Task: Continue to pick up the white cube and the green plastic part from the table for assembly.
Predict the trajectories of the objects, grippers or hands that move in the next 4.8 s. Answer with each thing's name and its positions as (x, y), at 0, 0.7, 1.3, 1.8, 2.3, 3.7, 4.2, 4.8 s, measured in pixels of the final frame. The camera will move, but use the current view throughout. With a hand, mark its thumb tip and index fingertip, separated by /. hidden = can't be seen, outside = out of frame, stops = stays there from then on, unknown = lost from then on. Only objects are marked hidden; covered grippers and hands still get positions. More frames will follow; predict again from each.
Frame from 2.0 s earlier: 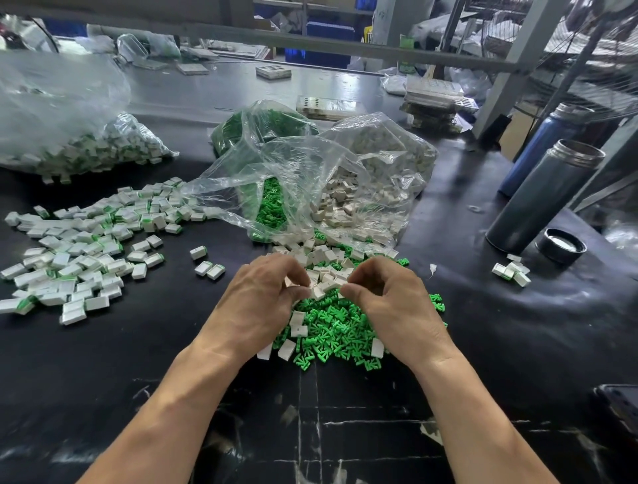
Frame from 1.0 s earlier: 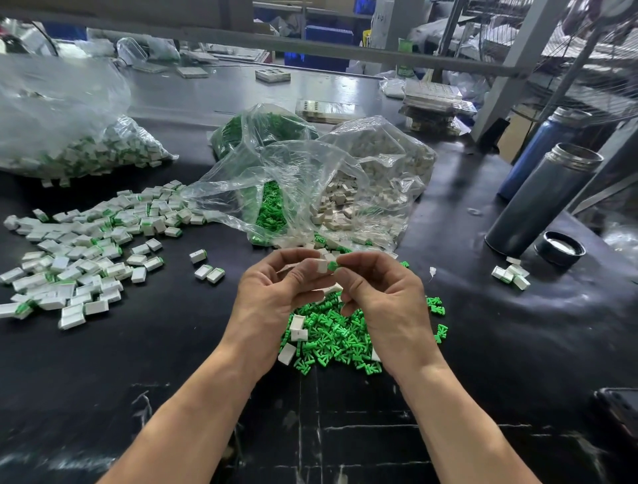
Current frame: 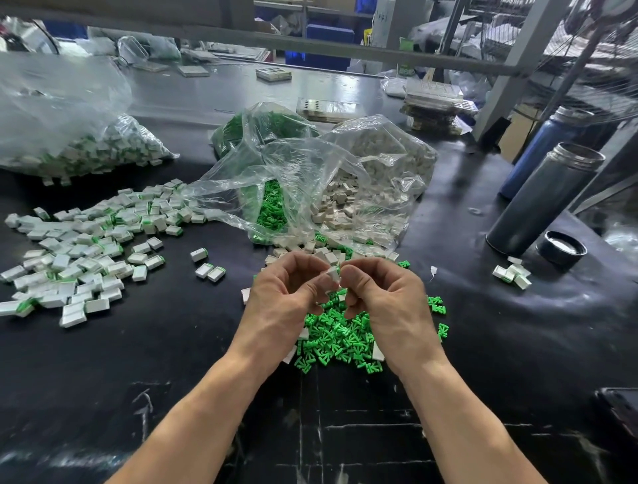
white plastic cube: (333, 272) (331, 284) (339, 278) (354, 286) (352, 284) (347, 276) (328, 275) hidden
green plastic clip: (337, 270) (343, 273) (349, 275) (360, 283) hidden (351, 275) (334, 269) (228, 268)
left hand: (335, 276)/(332, 271) (324, 293)/(335, 283) (340, 282)/(343, 278) (357, 290)/(360, 284) (355, 290)/(359, 284) (350, 281)/(350, 276) (337, 282)/(331, 267) (228, 268)/(222, 261)
right hand: (343, 269)/(341, 272) (335, 282)/(334, 283) (364, 245)/(338, 267) (362, 266)/(325, 274) (363, 259)/(325, 281) (363, 250)/(323, 279) (337, 265)/(335, 272) (350, 262)/(351, 277)

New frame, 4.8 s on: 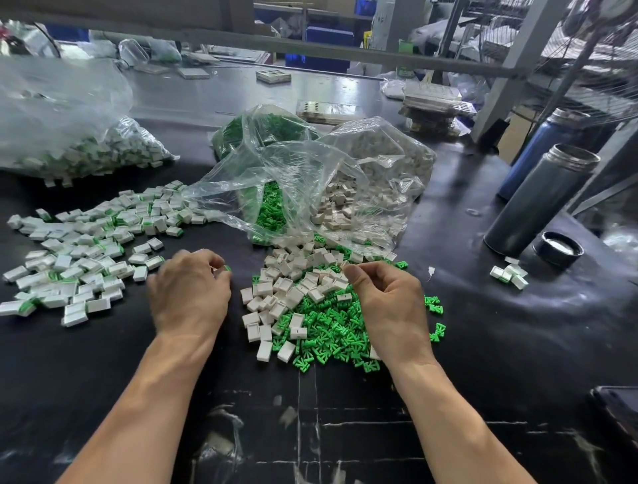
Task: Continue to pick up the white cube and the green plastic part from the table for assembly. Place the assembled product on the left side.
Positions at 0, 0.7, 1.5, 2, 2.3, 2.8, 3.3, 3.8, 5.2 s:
white plastic cube: hidden hidden (309, 268) (324, 270) (325, 270) (327, 279) (318, 279) (321, 280) (328, 294)
green plastic clip: hidden hidden hidden (337, 267) (337, 266) (333, 273) (326, 278) (331, 278) hidden
left hand: (227, 268)/(222, 261) (251, 290)/(251, 286) (311, 267)/(306, 262) (328, 274)/(322, 265) (332, 278)/(330, 271) (332, 287)/(332, 280) (322, 285)/(328, 276) (324, 289)/(327, 274) (321, 295)/(336, 286)
right hand: (347, 263)/(348, 277) (317, 313)/(324, 305) (325, 295)/(325, 293) (344, 267)/(346, 265) (344, 267)/(346, 263) (339, 269)/(339, 268) (328, 283)/(329, 282) (332, 278)/(333, 281) (331, 297)/(335, 305)

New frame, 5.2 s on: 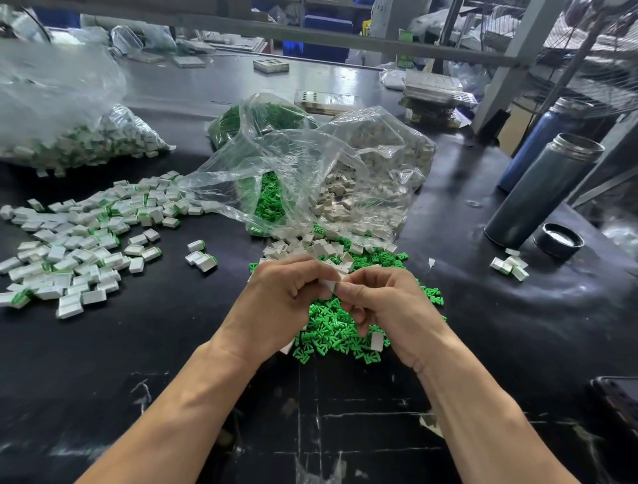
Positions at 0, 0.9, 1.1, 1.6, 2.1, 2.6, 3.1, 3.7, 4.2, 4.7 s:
white plastic cube: (328, 285) (332, 277) (326, 271) (342, 276) (347, 276) (336, 268) (325, 261) (282, 264) (216, 251) hidden
green plastic clip: hidden hidden (337, 269) (352, 275) (344, 269) (337, 264) (330, 259) (266, 252) (223, 248) hidden
left hand: (321, 286)/(336, 277) (330, 280)/(341, 270) (326, 279)/(334, 266) (344, 283)/(347, 276) (352, 280)/(354, 276) (354, 277)/(351, 271) (334, 265)/(329, 262) (309, 263)/(306, 249) (225, 252)/(217, 241) (274, 270)/(267, 266)
right hand: (331, 288)/(335, 296) (338, 281)/(343, 288) (344, 271)/(340, 276) (355, 244)/(319, 280) (353, 254)/(310, 266) (364, 248)/(332, 287) (335, 259)/(333, 261) (343, 260)/(340, 267) (355, 251)/(353, 266) (351, 263)/(348, 259)

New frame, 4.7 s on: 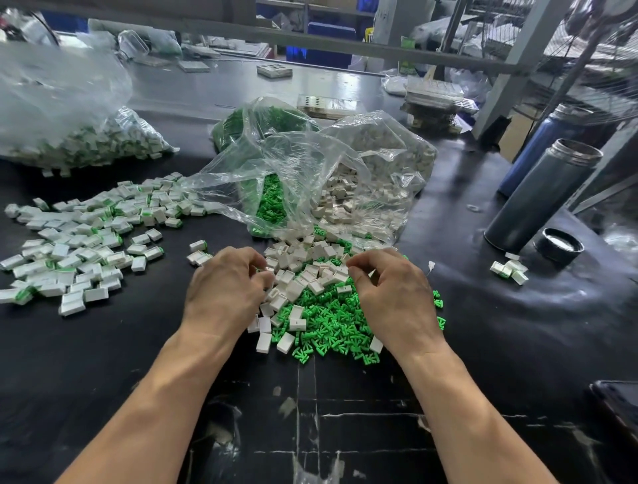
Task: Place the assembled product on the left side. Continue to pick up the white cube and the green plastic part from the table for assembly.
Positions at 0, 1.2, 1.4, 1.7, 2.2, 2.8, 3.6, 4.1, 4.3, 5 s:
white plastic cube: hidden (320, 256) (319, 262) (320, 264) (329, 266) (326, 269) (331, 268) (332, 264) (333, 263) (330, 268)
green plastic clip: hidden hidden hidden (352, 260) (341, 259) (342, 260) (335, 260) (336, 261) (338, 261) (335, 269)
left hand: (274, 270)/(268, 266) (319, 257)/(317, 249) (316, 264)/(316, 248) (322, 270)/(323, 256) (331, 271)/(330, 260) (334, 275)/(335, 262) (337, 273)/(337, 245) (336, 271)/(332, 266) (337, 268)/(334, 262) (328, 278)/(331, 269)
right hand: (351, 264)/(348, 261) (339, 283)/(340, 284) (347, 267)/(346, 268) (356, 262)/(353, 251) (345, 266)/(347, 254) (347, 260)/(347, 255) (342, 265)/(341, 262) (343, 265)/(341, 262) (342, 265)/(340, 262) (338, 274)/(337, 273)

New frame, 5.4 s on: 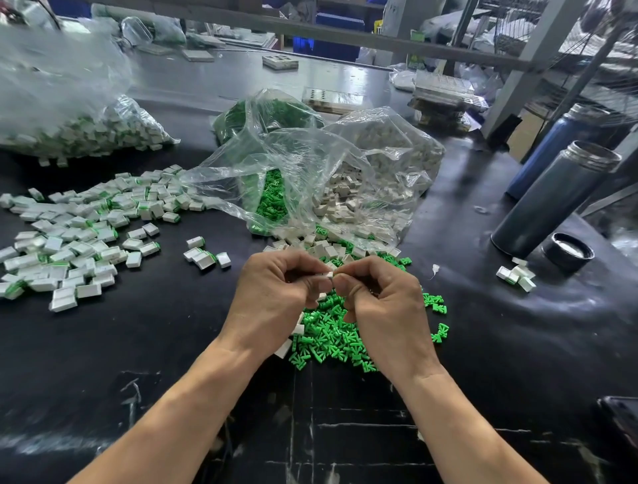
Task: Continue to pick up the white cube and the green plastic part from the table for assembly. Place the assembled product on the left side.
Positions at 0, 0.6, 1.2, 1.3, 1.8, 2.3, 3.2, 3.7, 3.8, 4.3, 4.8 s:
white plastic cube: (330, 274) (331, 266) (355, 278) (355, 278) (354, 275) (351, 274) (332, 270) (225, 252) (215, 252) (219, 252) (223, 253)
green plastic clip: (337, 269) (339, 264) (361, 276) hidden hidden hidden (340, 264) (234, 251) stops
left hand: (325, 281)/(333, 276) (332, 268)/(333, 262) (358, 282)/(355, 276) (361, 282)/(356, 278) (358, 279)/(358, 278) (356, 277)/(357, 276) (345, 278)/(338, 264) (235, 251)/(227, 241) (216, 251)/(214, 240) (253, 259)/(255, 254) (324, 275)/(330, 265)
right hand: (337, 279)/(334, 277) (361, 250)/(341, 259) (363, 249)/(328, 282) (361, 250)/(326, 278) (367, 255)/(326, 274) (364, 253)/(321, 266) (344, 258)/(340, 268) (347, 261)/(347, 274) (347, 262)/(348, 273) (355, 261)/(357, 277) (325, 277)/(324, 261)

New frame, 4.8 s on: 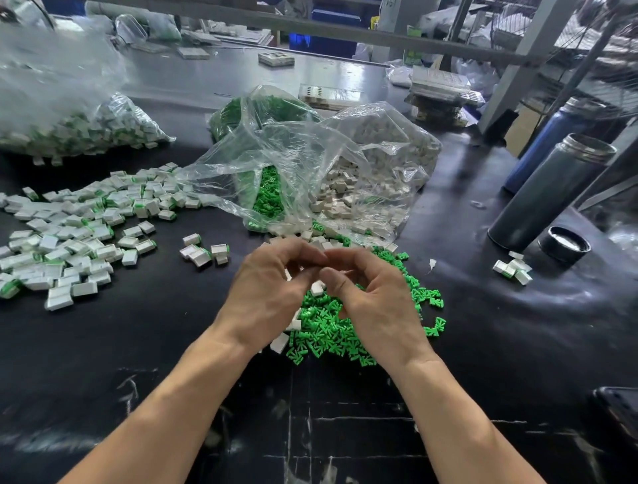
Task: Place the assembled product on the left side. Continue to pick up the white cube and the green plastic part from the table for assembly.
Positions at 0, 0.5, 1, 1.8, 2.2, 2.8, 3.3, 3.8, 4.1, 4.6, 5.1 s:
white plastic cube: hidden (296, 286) (296, 284) (320, 253) (329, 254) (331, 259) (329, 260) (323, 271) (325, 275) (330, 273) (326, 264)
left hand: (321, 270)/(327, 261) (305, 283)/(310, 274) (305, 285)/(310, 275) (322, 261)/(317, 244) (322, 251)/(320, 251) (330, 260)/(326, 261) (329, 267)/(329, 250) (319, 276)/(331, 265) (320, 275)/(333, 265) (326, 274)/(335, 262) (327, 271)/(333, 258)
right hand: (322, 272)/(320, 256) (339, 267)/(336, 261) (343, 264)/(344, 256) (343, 259)/(343, 254) (343, 257)/(344, 253) (343, 257)/(343, 257) (339, 259)/(337, 264) (335, 271)/(333, 280) (335, 277)/(334, 285) (338, 274)/(338, 282) (342, 267)/(336, 275)

